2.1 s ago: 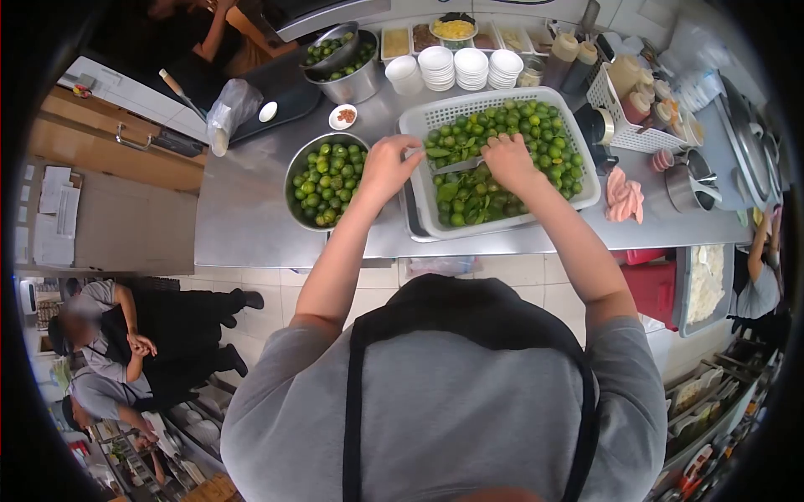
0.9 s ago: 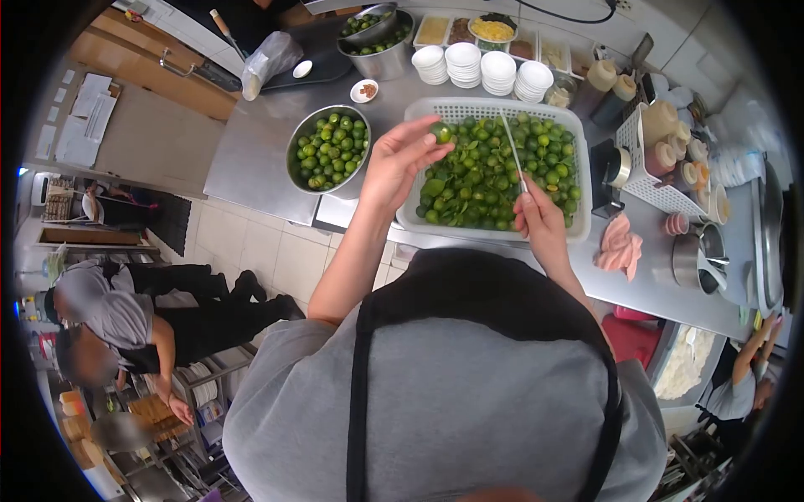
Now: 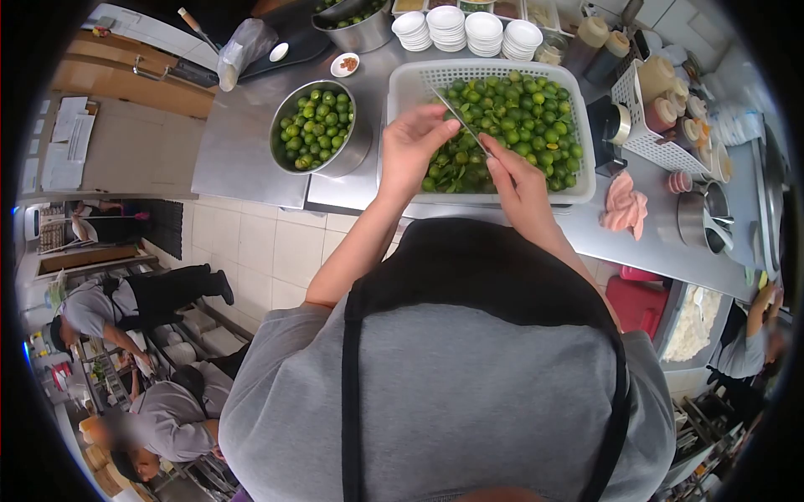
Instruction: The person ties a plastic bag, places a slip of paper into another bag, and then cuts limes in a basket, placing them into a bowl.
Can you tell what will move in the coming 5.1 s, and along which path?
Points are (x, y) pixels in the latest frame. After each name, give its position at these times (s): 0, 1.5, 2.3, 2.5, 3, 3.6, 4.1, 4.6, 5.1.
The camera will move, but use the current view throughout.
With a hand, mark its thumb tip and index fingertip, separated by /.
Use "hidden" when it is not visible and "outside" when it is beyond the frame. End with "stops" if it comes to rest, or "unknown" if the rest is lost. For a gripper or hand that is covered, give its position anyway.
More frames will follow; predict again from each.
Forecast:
steel kitchen knife: (467, 129) (470, 123) (472, 121) (472, 116) (517, 124) (498, 117) (498, 115) (490, 120) (480, 118)
small green lime: (447, 118) (427, 99) (435, 113) (444, 113) hidden hidden hidden hidden hidden
small green lime: hidden hidden hidden hidden (474, 87) (462, 84) (455, 102) (452, 90) (445, 111)
left hand: (452, 123)/(446, 108) (434, 94)/(431, 83) (455, 110)/(453, 99) (457, 109)/(457, 99) (478, 88)/(470, 88) (464, 84)/(461, 70) (462, 99)/(465, 90) (456, 92)/(455, 79) (463, 107)/(462, 95)
right hand: (492, 159)/(487, 136) (498, 157)/(492, 128) (499, 152)/(492, 127) (499, 145)/(493, 120) (533, 160)/(531, 141) (518, 150)/(513, 129) (510, 141)/(503, 125) (514, 157)/(509, 129) (503, 148)/(498, 124)

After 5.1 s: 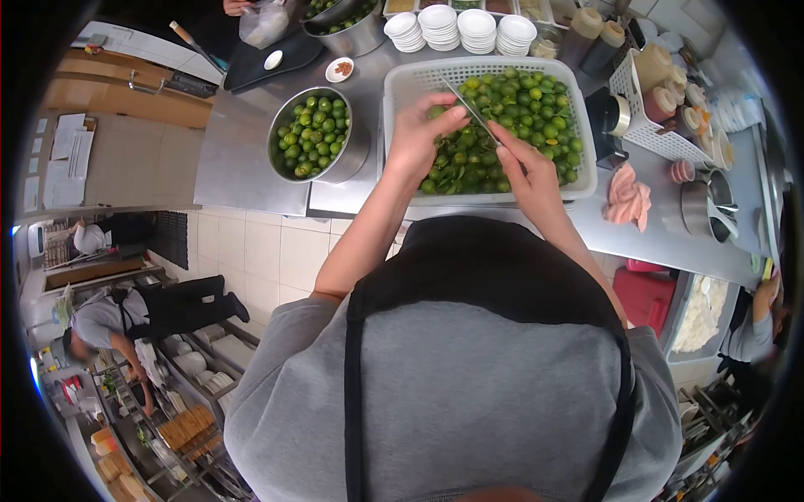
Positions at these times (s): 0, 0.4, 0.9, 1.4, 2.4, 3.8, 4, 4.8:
steel kitchen knife: (476, 118) (480, 129) (519, 119) (515, 121) (475, 134) (501, 127) (497, 125) (475, 128)
small green lime: (440, 113) (324, 97) hidden hidden hidden hidden hidden hidden
small green lime: hidden hidden (432, 109) (446, 95) (437, 106) (338, 106) hidden hidden
left hand: (458, 108)/(457, 96) (327, 95)/(321, 87) (435, 114)/(430, 103) (434, 89)/(442, 78) (434, 105)/(435, 92) (353, 99)/(342, 84) (436, 123)/(433, 113) (437, 108)/(438, 95)
right hand: (501, 148)/(495, 124) (506, 161)/(499, 134) (533, 150)/(528, 129) (531, 157)/(526, 133) (501, 165)/(492, 139) (522, 160)/(516, 139) (520, 156)/(514, 135) (496, 157)/(487, 137)

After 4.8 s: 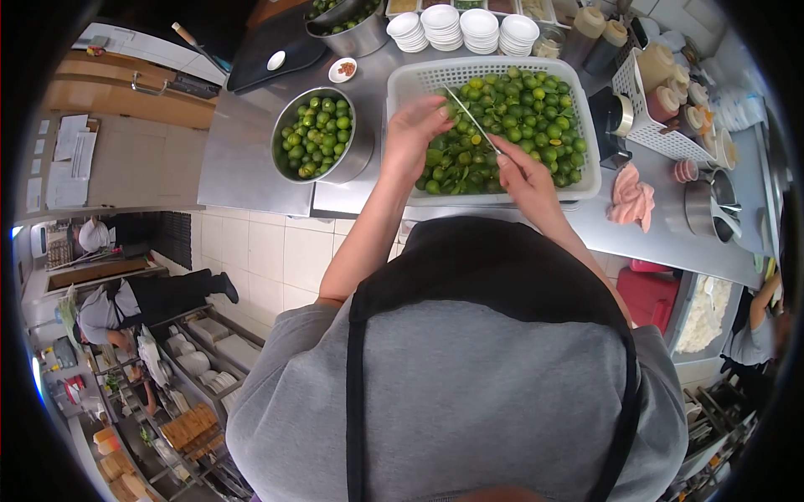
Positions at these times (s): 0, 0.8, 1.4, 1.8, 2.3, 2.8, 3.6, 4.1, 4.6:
steel kitchen knife: (479, 128) (478, 132) (476, 135) (521, 120) (508, 128) (489, 132) (477, 135) (491, 127) (475, 128)
left hand: (441, 108)/(441, 96) (445, 100)/(441, 89) (421, 97)/(427, 94) (397, 111)/(392, 100) (453, 117)/(457, 106) (442, 114)/(446, 101) (434, 102)/(440, 94) (451, 116)/(450, 104) (458, 117)/(456, 106)
right hand: (500, 158)/(490, 138) (506, 164)/(498, 143) (498, 157)/(490, 136) (536, 154)/(530, 134) (526, 161)/(518, 140) (512, 165)/(501, 143) (506, 167)/(496, 145) (515, 153)/(508, 130) (501, 158)/(493, 137)

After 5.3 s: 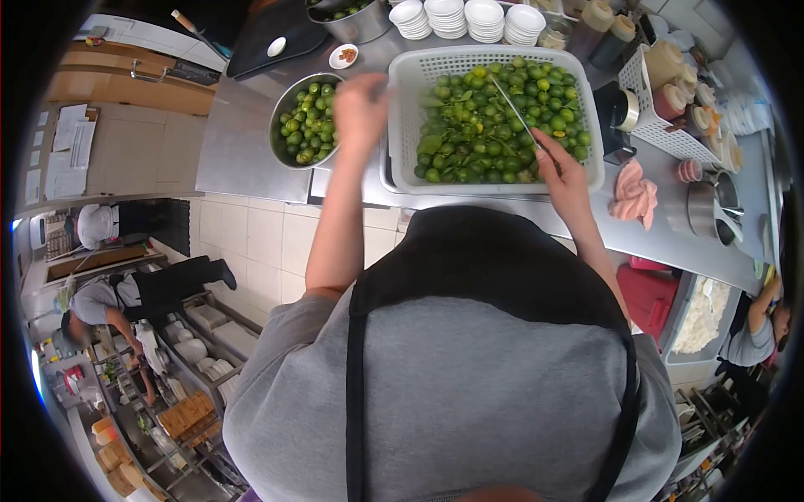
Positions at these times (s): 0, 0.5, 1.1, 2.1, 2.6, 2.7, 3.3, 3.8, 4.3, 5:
steel kitchen knife: (520, 119) (517, 120) (481, 122) (483, 123) (490, 120) (509, 119) (521, 116) (512, 114) (518, 111) (492, 116)
small green lime: hidden (449, 100) (442, 96) (450, 92) (333, 80) (317, 91) hidden hidden hidden hidden
small green lime: hidden hidden hidden hidden hidden hidden hidden (473, 120) (459, 98) (477, 113)
left hand: (390, 89)/(381, 75) (444, 106)/(444, 95) (436, 95)/(439, 87) (456, 99)/(450, 85) (339, 77)/(323, 68) (329, 77)/(312, 64) (438, 94)/(433, 81) (476, 125)/(464, 121) (459, 104)/(463, 88) (475, 117)/(476, 100)
right hand: (539, 152)/(536, 134) (537, 155)/(533, 134) (508, 158)/(500, 135) (508, 156)/(502, 133) (516, 157)/(510, 136) (528, 152)/(523, 130) (541, 151)/(536, 130) (531, 150)/(527, 129) (536, 150)/(531, 126) (513, 147)/(509, 126)

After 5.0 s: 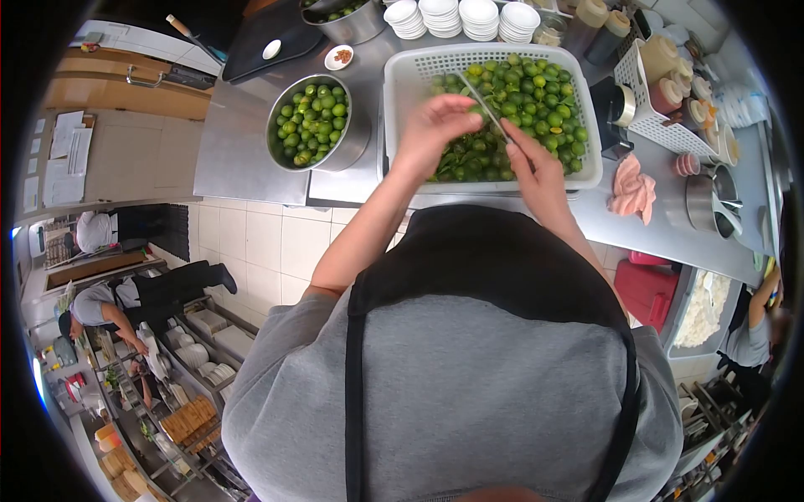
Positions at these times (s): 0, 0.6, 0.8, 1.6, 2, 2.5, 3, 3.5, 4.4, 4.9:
steel kitchen knife: (489, 113) (479, 112) (477, 122) (507, 117) (483, 120) (482, 121) (484, 119) (476, 121) (513, 111) (481, 120)
small green lime: (474, 110) (459, 101) hidden hidden hidden hidden hidden hidden hidden hidden
small green lime: hidden hidden hidden (444, 108) (445, 100) (445, 88) (446, 85) (429, 88) hidden hidden
left hand: (472, 114)/(472, 98) (463, 102)/(463, 91) (413, 83)/(421, 81) (443, 118)/(445, 101) (444, 108)/(440, 86) (444, 90)/(442, 74) (446, 86)/(443, 71) (416, 84)/(418, 74) (427, 133)/(425, 130) (439, 96)/(441, 82)
right hand: (510, 144)/(506, 123) (503, 143)/(496, 123) (503, 147)/(494, 125) (529, 154)/(524, 133) (514, 154)/(504, 133) (511, 152)/(503, 133) (511, 152)/(503, 132) (502, 147)/(495, 127) (528, 141)/(519, 123) (509, 152)/(501, 128)

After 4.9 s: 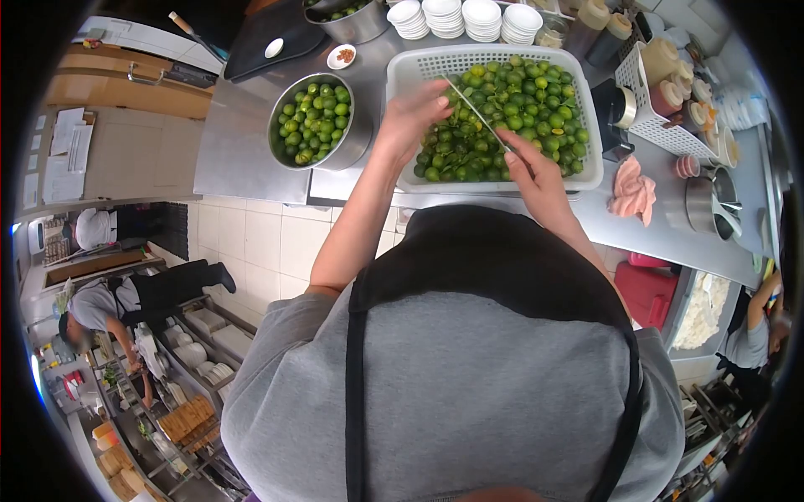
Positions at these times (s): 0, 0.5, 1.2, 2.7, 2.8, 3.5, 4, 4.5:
steel kitchen knife: (484, 120) (484, 115) (482, 124) (501, 115) (493, 117) (483, 115) (505, 117) (528, 110)
small green lime: hidden hidden hidden (443, 89) (442, 88) (457, 97) (329, 86) hidden
left hand: (442, 96)/(444, 82) (467, 102)/(461, 92) (444, 90)/(440, 78) (439, 90)/(440, 73) (439, 92)/(441, 73) (459, 100)/(455, 86) (338, 84)/(324, 75) (494, 112)/(490, 98)
right hand: (511, 152)/(504, 129) (510, 146)/(503, 124) (510, 157)/(504, 131) (521, 150)/(515, 124) (513, 150)/(506, 124) (505, 146)/(497, 120) (530, 149)/(524, 126) (543, 146)/(539, 121)

